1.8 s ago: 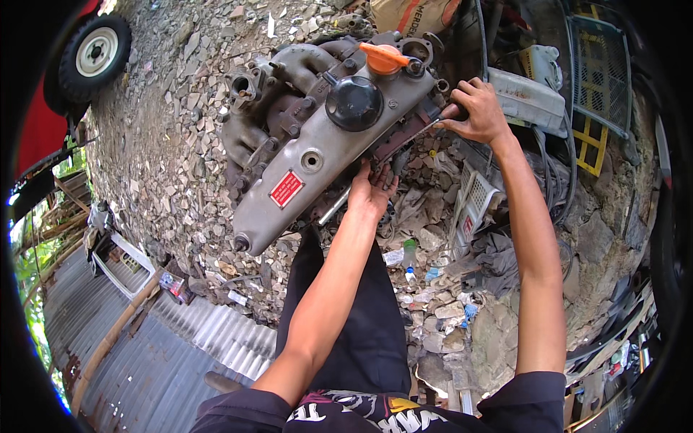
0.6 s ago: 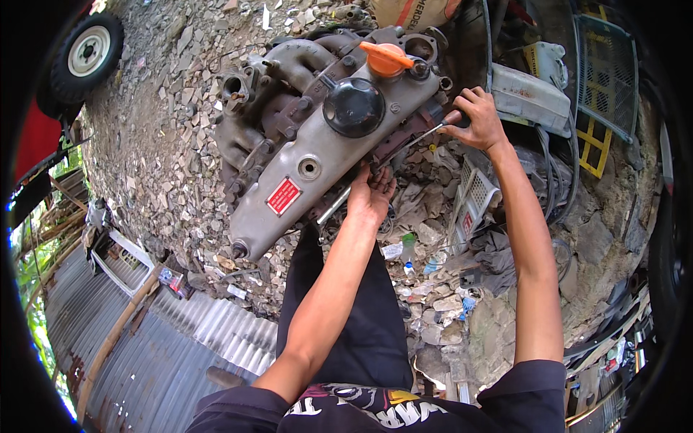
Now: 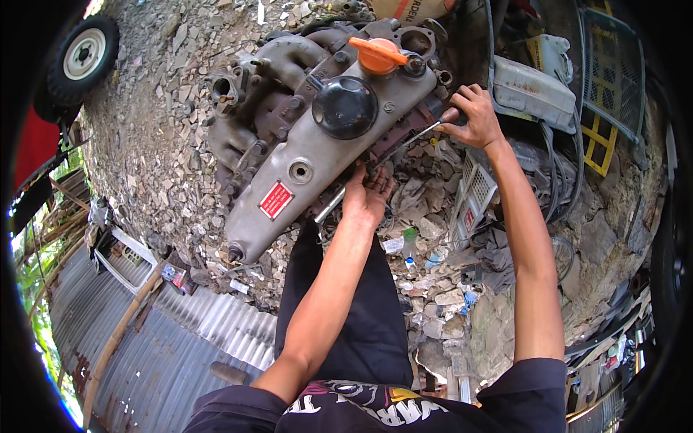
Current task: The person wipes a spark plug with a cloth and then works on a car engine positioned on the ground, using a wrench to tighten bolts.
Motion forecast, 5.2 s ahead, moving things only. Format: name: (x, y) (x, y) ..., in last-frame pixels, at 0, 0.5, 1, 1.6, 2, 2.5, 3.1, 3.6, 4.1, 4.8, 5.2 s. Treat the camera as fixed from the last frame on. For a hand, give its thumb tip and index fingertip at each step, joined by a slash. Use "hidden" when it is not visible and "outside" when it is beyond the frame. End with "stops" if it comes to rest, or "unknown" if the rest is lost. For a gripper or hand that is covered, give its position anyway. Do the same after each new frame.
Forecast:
long screwdriver with reddish-brown handle: (426, 131) (423, 132) (421, 131) (420, 135) (423, 134) (449, 120) (447, 235) (362, 245) (317, 262) (300, 296) (209, 349)
tubular metal spark plug socket: (372, 171) (371, 169) (370, 167) (370, 173) (372, 171) (378, 164) (363, 206) (257, 180) (274, 133) hidden hidden
left hand: (361, 161)/(366, 165) (360, 161)/(364, 163) (359, 160)/(364, 162) (358, 162)/(362, 163) (359, 162)/(363, 162) (367, 154)/(374, 154) (362, 226)/(378, 224) (248, 198)/(253, 180) (272, 155)/(268, 128) (220, 249)/(227, 231) (155, 313)/(191, 301)
right hand: (441, 128)/(456, 109) (438, 128)/(454, 112) (436, 129)/(452, 110) (433, 132)/(451, 116) (437, 130)/(453, 110) (475, 122)/(491, 103) (448, 243)/(438, 255) (360, 248)/(353, 259) (305, 265)/(305, 273) (289, 317)/(293, 308) (228, 379)/(222, 355)

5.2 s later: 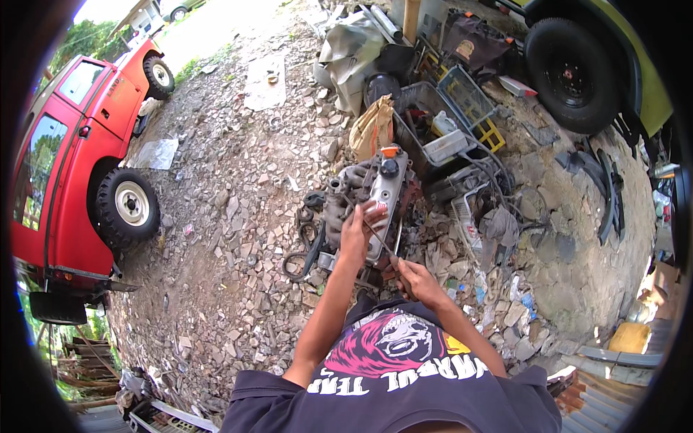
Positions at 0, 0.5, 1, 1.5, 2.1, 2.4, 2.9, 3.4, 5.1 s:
long screwdriver with reddish-brown handle: (383, 245) (387, 247) (418, 281) (444, 309) (425, 315) (410, 312) (419, 283) (426, 243) (398, 204)
left hand: (359, 209)/(374, 205) (350, 203)/(373, 204) (392, 255)/(405, 248) (444, 295)/(451, 298) (425, 302)/(430, 303) (406, 301)/(413, 302) (402, 270)/(413, 272) (396, 243)/(406, 243) (352, 213)/(345, 220)
right hand: (401, 260)/(387, 270) (402, 272)/(398, 279) (433, 305)/(437, 297) (470, 339)/(472, 330) (479, 339)/(481, 335) (472, 327)/(474, 322) (444, 307)/(446, 298) (437, 266)/(446, 270) (416, 214)/(424, 214)

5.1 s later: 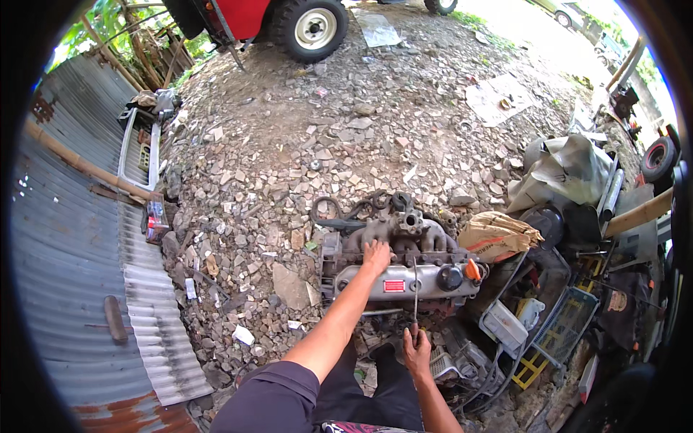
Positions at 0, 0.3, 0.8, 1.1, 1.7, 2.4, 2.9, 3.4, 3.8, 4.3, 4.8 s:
long screwdriver with reddish-brown handle: (416, 305) (424, 300) (394, 292) (407, 302) (435, 324) (442, 313) (408, 303) (396, 296) (400, 297) (408, 293) (404, 293)
tubular metal spark plug socket: hidden (381, 270) (350, 295) (369, 308) (437, 327) (456, 330) (492, 333) (442, 323) (438, 308) stops
left hand: (396, 255)/(388, 249) (394, 270)/(384, 267) (357, 289)/(362, 290) (364, 289)/(375, 296) (429, 299)/(435, 306) (441, 294)/(450, 295) (422, 274)/(419, 290) (405, 293)/(402, 276) (406, 287)/(407, 265) (422, 263)/(415, 261) (420, 263)/(409, 263)
right hand: (408, 331)/(412, 338) (403, 320)/(405, 333) (377, 318)/(383, 321) (408, 326)/(414, 317) (445, 351)/(457, 333) (462, 343)/(458, 334) (493, 344)/(487, 344) (443, 326)/(438, 329) (439, 305)/(433, 310) stops

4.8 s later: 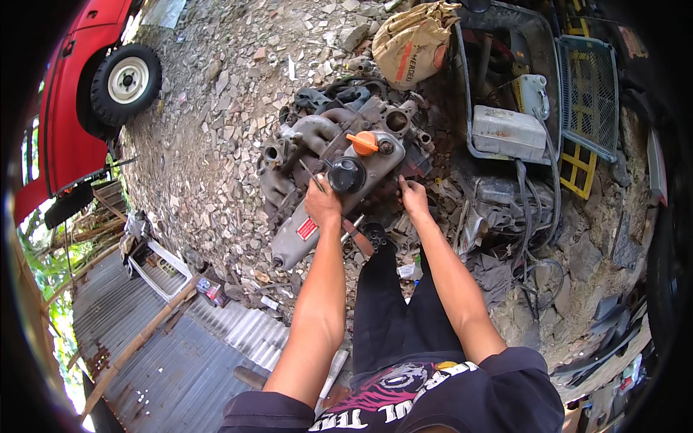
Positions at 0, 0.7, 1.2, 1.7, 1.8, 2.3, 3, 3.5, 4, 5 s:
long screwdriver with reddish-brown handle: (337, 211) (326, 212) (320, 212) (318, 208) (317, 207) (323, 201) (321, 200) (318, 198) (319, 202) (306, 229)
tubular metal spark plug socket: (402, 182) (400, 186) (391, 184) (390, 179) (391, 177) (391, 174) (390, 175) (389, 175) (389, 176) (390, 196)
left hand: (320, 174)/(319, 178) (314, 174)/(311, 177) (310, 174)/(305, 176) (312, 171)/(303, 171) (311, 170)/(302, 172) (315, 167)/(307, 170) (311, 165)/(305, 168) (312, 164)/(302, 167) (313, 165)/(304, 167) (292, 182)/(292, 174)
right hand: (398, 178)/(398, 187) (392, 181)/(398, 184) (388, 184)/(397, 184) (384, 174)/(391, 177) (386, 172)/(391, 175) (389, 173)/(395, 171) (385, 173)/(395, 169) (386, 178)/(395, 169) (388, 180)/(394, 169) (381, 199)/(397, 182)

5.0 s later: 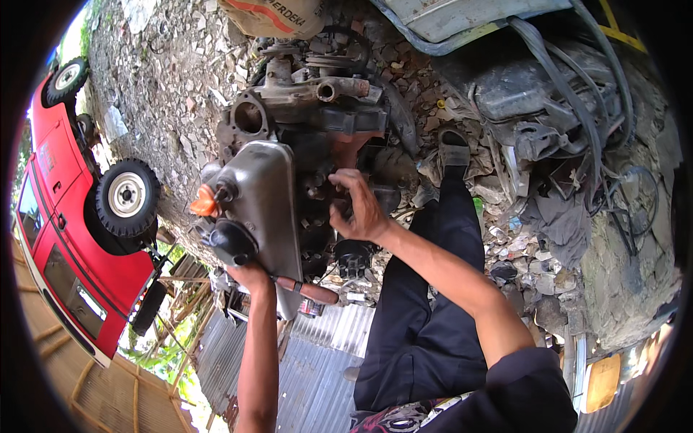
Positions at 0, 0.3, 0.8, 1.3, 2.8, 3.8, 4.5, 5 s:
long screwdriver with reddish-brown handle: (275, 279) (272, 284) (279, 281) (286, 265) (293, 243) (297, 248) stops
tubular metal spark plug socket: (339, 197) (315, 194) (319, 194) (326, 182) (369, 173) (344, 144) (348, 133) (350, 138)
left hand: (230, 246)/(231, 233) (224, 250)/(223, 237) (241, 247)/(243, 238) (247, 232)/(250, 227) (246, 219)/(255, 218) stops
right hand: (332, 207)/(335, 175) (306, 207)/(319, 185) (307, 197)/(323, 201) (320, 187)/(334, 180) (368, 187)/(392, 181) (349, 167)/(359, 155) (342, 160)/(354, 162) (357, 165)/(367, 157)

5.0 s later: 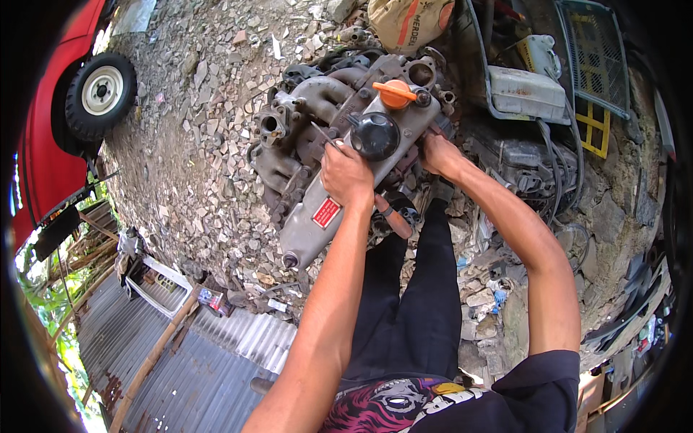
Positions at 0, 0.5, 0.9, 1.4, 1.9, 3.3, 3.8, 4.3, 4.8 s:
tubular metal spark plug socket: (429, 134) (427, 134) (435, 149) (425, 146) (432, 158) (423, 148) (426, 148) (425, 150) (435, 150)
right hand: (425, 154)/(429, 153) (432, 146)/(435, 145) (435, 156)/(447, 152) (425, 151)/(434, 149) (429, 161)/(442, 157) (418, 151)/(423, 139) (423, 153)/(424, 140) (416, 152)/(424, 141) (426, 156)/(435, 146)

